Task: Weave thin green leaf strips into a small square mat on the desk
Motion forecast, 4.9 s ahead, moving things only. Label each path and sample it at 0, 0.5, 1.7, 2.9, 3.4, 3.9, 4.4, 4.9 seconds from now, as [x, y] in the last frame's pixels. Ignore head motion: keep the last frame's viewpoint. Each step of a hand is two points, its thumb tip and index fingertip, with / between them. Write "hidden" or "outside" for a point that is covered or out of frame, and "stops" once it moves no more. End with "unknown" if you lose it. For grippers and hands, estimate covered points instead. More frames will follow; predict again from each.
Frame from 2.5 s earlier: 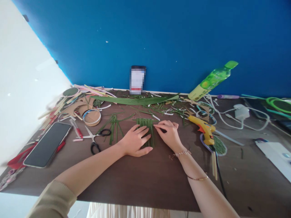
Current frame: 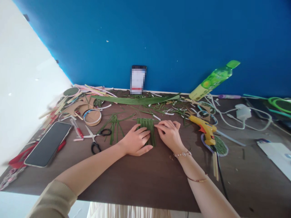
left hand: [152, 147]/[150, 136] [152, 148]/[151, 137] [152, 147]/[149, 136] [146, 145]/[144, 138] [145, 147]/[145, 140] [145, 147]/[147, 137] [145, 143]/[147, 134] [146, 142]/[145, 133]

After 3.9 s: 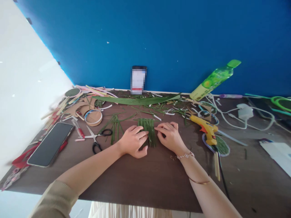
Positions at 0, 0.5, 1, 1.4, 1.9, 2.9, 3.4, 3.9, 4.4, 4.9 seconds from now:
left hand: [146, 147]/[147, 137] [145, 144]/[147, 134] [146, 142]/[146, 134] [146, 142]/[146, 133] [147, 142]/[146, 133] [143, 145]/[144, 134] [144, 145]/[144, 136] [144, 146]/[144, 136] [144, 145]/[145, 136] [144, 137]/[142, 137]

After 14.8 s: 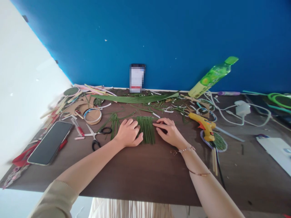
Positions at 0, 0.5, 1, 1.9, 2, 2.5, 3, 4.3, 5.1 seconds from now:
left hand: [142, 133]/[139, 129] [139, 147]/[139, 135] [141, 139]/[139, 135] [140, 130]/[138, 124] [141, 130]/[138, 125] [141, 130]/[138, 127] [141, 130]/[138, 127] [140, 128]/[136, 129] [136, 122]/[133, 121]

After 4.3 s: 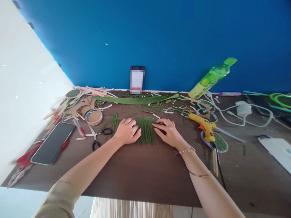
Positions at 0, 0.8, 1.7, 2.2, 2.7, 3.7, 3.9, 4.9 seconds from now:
left hand: [140, 129]/[137, 130] [136, 122]/[133, 122] [136, 122]/[134, 123] [135, 122]/[133, 123] [134, 120]/[131, 121] [135, 119]/[132, 120] [134, 118]/[132, 119] [122, 111]/[126, 110]
right hand: [156, 129]/[152, 126] [160, 123]/[161, 124] [159, 122]/[161, 125] [158, 123]/[159, 125] [159, 124]/[154, 126] [161, 122]/[154, 122] [160, 122]/[154, 122] [163, 122]/[157, 121]

